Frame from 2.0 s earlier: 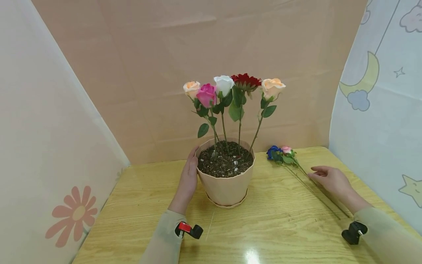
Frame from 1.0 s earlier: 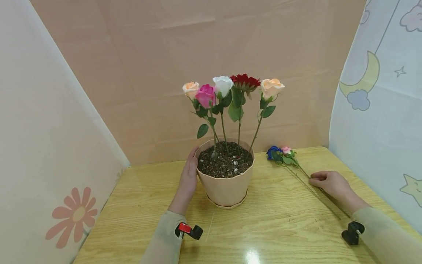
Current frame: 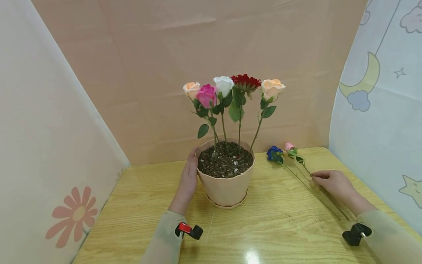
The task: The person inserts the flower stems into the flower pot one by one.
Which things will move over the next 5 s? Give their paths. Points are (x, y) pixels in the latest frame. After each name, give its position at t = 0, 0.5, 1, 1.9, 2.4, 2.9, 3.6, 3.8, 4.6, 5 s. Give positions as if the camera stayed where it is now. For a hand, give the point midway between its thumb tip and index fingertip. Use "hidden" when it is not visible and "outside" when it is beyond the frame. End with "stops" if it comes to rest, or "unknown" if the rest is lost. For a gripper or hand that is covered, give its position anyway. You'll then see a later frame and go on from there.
light pink rose: (303, 164) (304, 158) (304, 147) (305, 123) (297, 113) (271, 103) (236, 100) (233, 100) (224, 111) (225, 116)
right hand: (319, 178) (319, 171) (315, 162) (308, 145) (296, 139) (269, 130) (240, 123) (236, 122) (227, 129) (228, 134)

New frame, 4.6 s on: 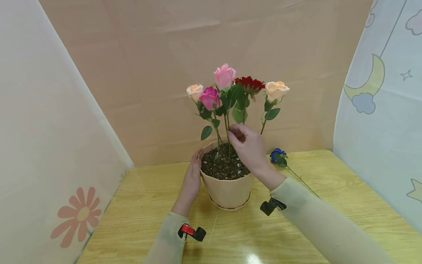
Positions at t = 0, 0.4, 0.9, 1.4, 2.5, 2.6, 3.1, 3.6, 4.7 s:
light pink rose: (228, 113) (228, 118) (227, 122) (225, 123) (227, 121) stops
right hand: (231, 132) (231, 137) (230, 141) (229, 140) (229, 140) (230, 139) (246, 141) (270, 149) (309, 159)

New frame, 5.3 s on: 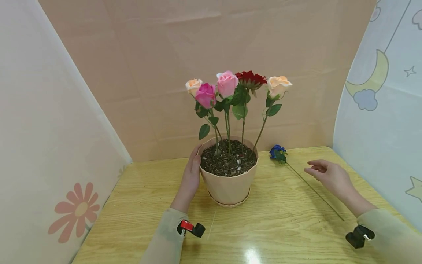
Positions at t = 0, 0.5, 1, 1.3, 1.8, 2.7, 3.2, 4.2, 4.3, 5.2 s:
blue rose: (297, 173) (297, 173) (297, 173) (297, 173) (298, 173) (302, 176) (304, 172) (301, 146) (302, 141) (308, 113)
right hand: (313, 168) (312, 175) (311, 180) (310, 181) (310, 182) (315, 185) (318, 182) (309, 160) (308, 158) (304, 138)

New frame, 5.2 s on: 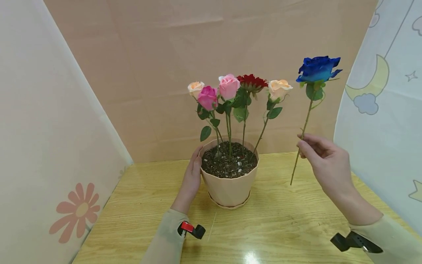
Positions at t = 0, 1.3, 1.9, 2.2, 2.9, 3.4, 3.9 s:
blue rose: (308, 116) (263, 98) (249, 109) (246, 113) (244, 119) (244, 121) (244, 123)
right hand: (304, 141) (261, 119) (248, 128) (245, 132) (243, 139) (243, 141) (243, 145)

